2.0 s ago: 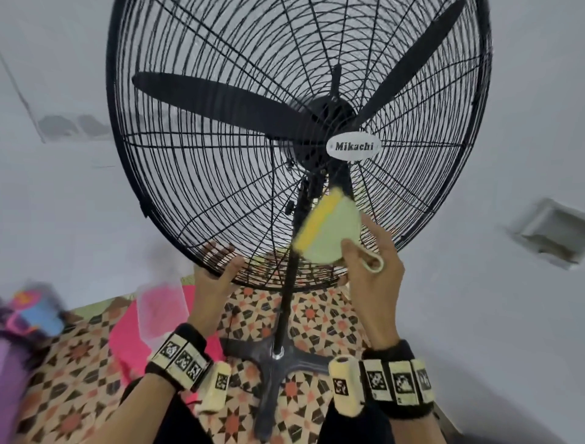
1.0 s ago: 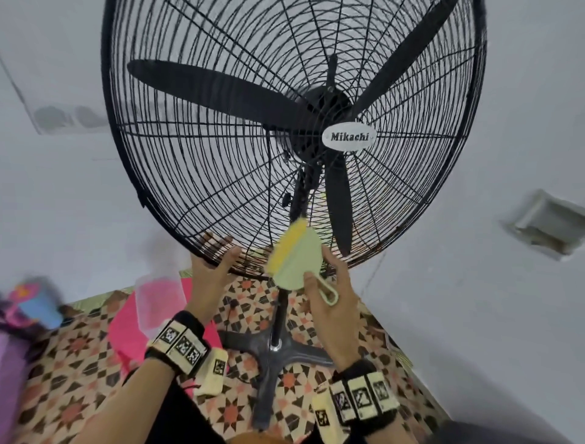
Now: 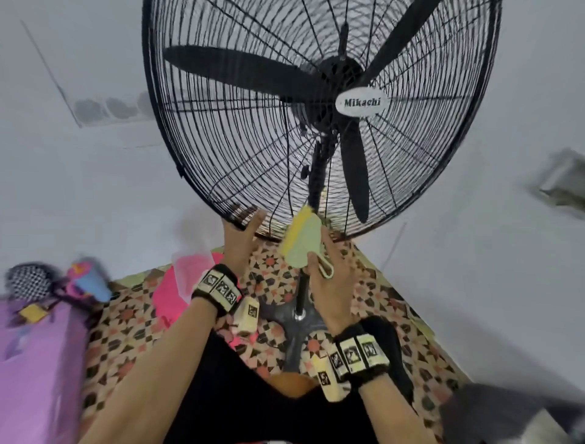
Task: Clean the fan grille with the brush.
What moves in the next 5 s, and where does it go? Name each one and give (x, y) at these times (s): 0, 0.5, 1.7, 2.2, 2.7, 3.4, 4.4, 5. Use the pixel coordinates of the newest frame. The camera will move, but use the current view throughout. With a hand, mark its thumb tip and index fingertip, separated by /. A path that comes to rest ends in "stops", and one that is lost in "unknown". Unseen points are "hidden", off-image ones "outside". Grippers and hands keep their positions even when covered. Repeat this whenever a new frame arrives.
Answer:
green brush with yellow bristles: (303, 238) (300, 242) (304, 261) (279, 265) (347, 256) (288, 256) (341, 245) (307, 239)
left hand: (266, 212)/(236, 199) (264, 212)/(233, 198) (265, 212)/(258, 210) (264, 211)/(259, 209) (278, 220)/(259, 215) (277, 223)/(256, 214) stops
right hand: (311, 250)/(326, 224) (310, 255)/(326, 229) (293, 268)/(290, 272) (279, 270)/(276, 284) (330, 264)/(334, 260) (284, 271)/(282, 270) (339, 257)/(345, 248) (311, 255)/(324, 230)

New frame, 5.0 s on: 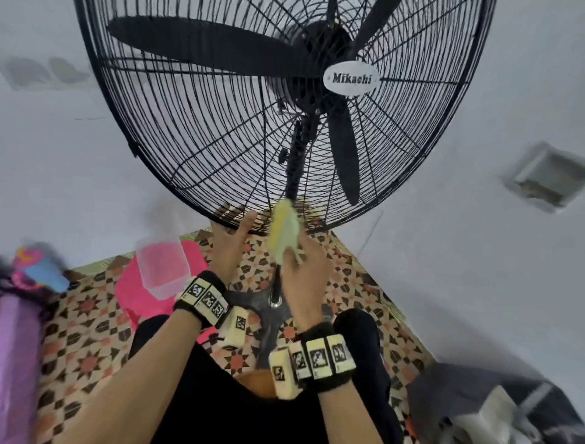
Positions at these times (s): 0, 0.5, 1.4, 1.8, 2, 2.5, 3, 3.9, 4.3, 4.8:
green brush with yellow bristles: (284, 231) (289, 213) (323, 195) (309, 178) (338, 183) (311, 172) (327, 156) (352, 134) (340, 109) (338, 112)
left hand: (252, 213)/(224, 201) (252, 213)/(222, 199) (250, 213)/(225, 207) (248, 210)/(224, 196) (246, 207)/(226, 197) (264, 214)/(249, 221) (281, 208)/(259, 225) (274, 210)/(226, 225) (274, 209)/(228, 221) (272, 210)/(239, 221)
right hand: (288, 248)/(303, 222) (299, 224)/(316, 201) (332, 205)/(347, 184) (332, 188)/(343, 165) (349, 189)/(358, 168) (333, 179)/(342, 162) (351, 160)/(360, 142) (369, 127)/(378, 112) (366, 108)/(374, 89) (362, 105)/(370, 84)

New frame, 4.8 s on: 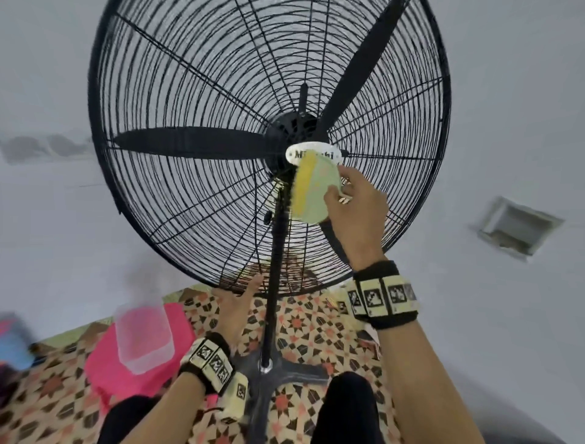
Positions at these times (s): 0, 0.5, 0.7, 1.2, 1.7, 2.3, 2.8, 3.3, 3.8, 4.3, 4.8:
green brush with yellow bristles: (314, 187) (336, 175) (304, 181) (305, 183) (304, 221) (306, 208) (310, 223) (303, 248) (294, 278) (305, 262) (290, 306)
left hand: (258, 274)/(225, 284) (253, 271)/(217, 282) (250, 274)/(234, 287) (239, 268)/(217, 273) (268, 274)/(264, 283) (270, 272)/(226, 288) (271, 273)/(226, 288) (273, 270)/(227, 287) (271, 270)/(228, 285) stops
right hand: (334, 182)/(340, 164) (350, 171)/(358, 155) (326, 178)/(332, 158) (323, 183)/(330, 155) (322, 211)/(320, 187) (324, 208)/(327, 180) (328, 227)/(335, 199) (319, 247)/(315, 222) (313, 275)/(311, 251) (320, 275)/(323, 251) (305, 309)/(302, 288)

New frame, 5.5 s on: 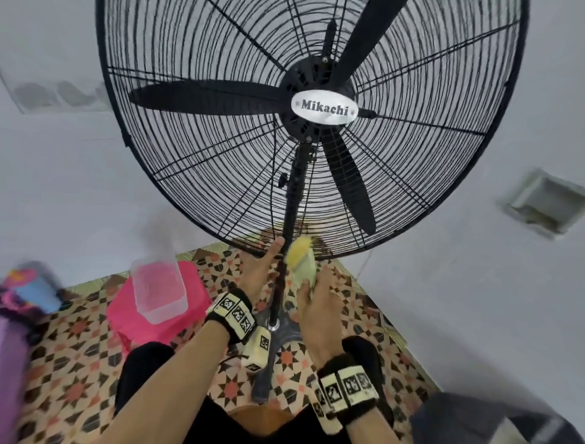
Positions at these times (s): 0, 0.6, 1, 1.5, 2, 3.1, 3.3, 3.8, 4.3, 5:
green brush with yellow bristles: (302, 261) (296, 273) (298, 276) (300, 270) (305, 273) (306, 275) (356, 267) (363, 255) (331, 258) (364, 248)
left hand: (282, 238)/(257, 238) (281, 239)/(254, 242) (283, 238)/(265, 238) (283, 236)/(257, 236) (283, 236)/(259, 239) (283, 237)/(272, 243) (283, 238)/(267, 243) (287, 243)/(285, 248) (285, 237)/(277, 246) (285, 238)/(272, 246)
right hand: (303, 284)/(308, 277) (289, 281)/(289, 282) (291, 283)/(292, 282) (294, 277)/(297, 271) (301, 279)/(305, 274) (307, 295)/(312, 282) (336, 276)/(353, 270) (345, 271)/(352, 266) (320, 281)/(326, 266) (352, 268)/(365, 255)

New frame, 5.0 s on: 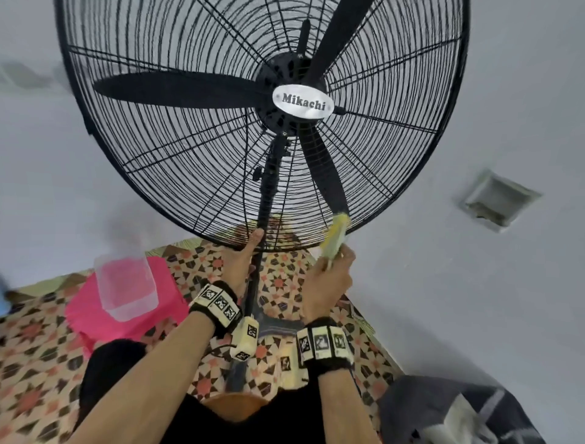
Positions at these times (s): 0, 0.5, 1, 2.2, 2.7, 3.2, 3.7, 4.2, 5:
green brush with yellow bristles: (335, 238) (314, 232) (287, 242) (306, 224) (333, 202) (318, 191) (289, 194) (290, 181) (311, 159)
left hand: (259, 229)/(246, 238) (261, 225)/(233, 239) (259, 227)/(228, 234) (257, 227)/(231, 230) (259, 230)/(251, 239) (272, 242)/(272, 246) (259, 228)/(271, 247) (257, 226)/(278, 244) (253, 228)/(267, 246)
right hand: (324, 257)/(336, 245) (304, 253)/(315, 233) (299, 253)/(308, 223) (311, 235)/(325, 204) (329, 225)/(350, 192) (310, 213)/(321, 185) (297, 205)/(300, 180) (295, 197)/(301, 178) (311, 169)/(315, 148)

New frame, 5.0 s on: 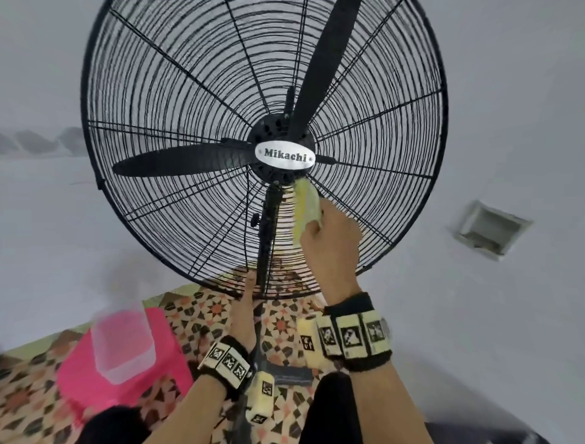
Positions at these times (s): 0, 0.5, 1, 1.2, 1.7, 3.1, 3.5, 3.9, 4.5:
green brush with yellow bristles: (306, 209) (319, 199) (292, 195) (317, 177) (294, 169) (301, 171) (288, 167) stops
black pedestal fan: (282, 149) (283, 149) (283, 150) (282, 149) (280, 149) (272, 150) (275, 150) (278, 143) (280, 136)
left hand: (254, 276)/(268, 292) (253, 276)/(263, 300) (251, 275)/(263, 298) (250, 275)/(263, 297) (252, 279)/(265, 308) (226, 270)/(238, 288) (273, 276)/(275, 289) (268, 274)/(272, 281) (265, 273)/(269, 279)
right hand: (307, 219)/(309, 198) (326, 203)/(327, 183) (313, 196)/(308, 172) (323, 187)/(324, 162) (315, 178)/(318, 150) (315, 184)/(328, 166) (300, 174)/(302, 136) (304, 174)/(299, 141) (302, 163)/(300, 134)

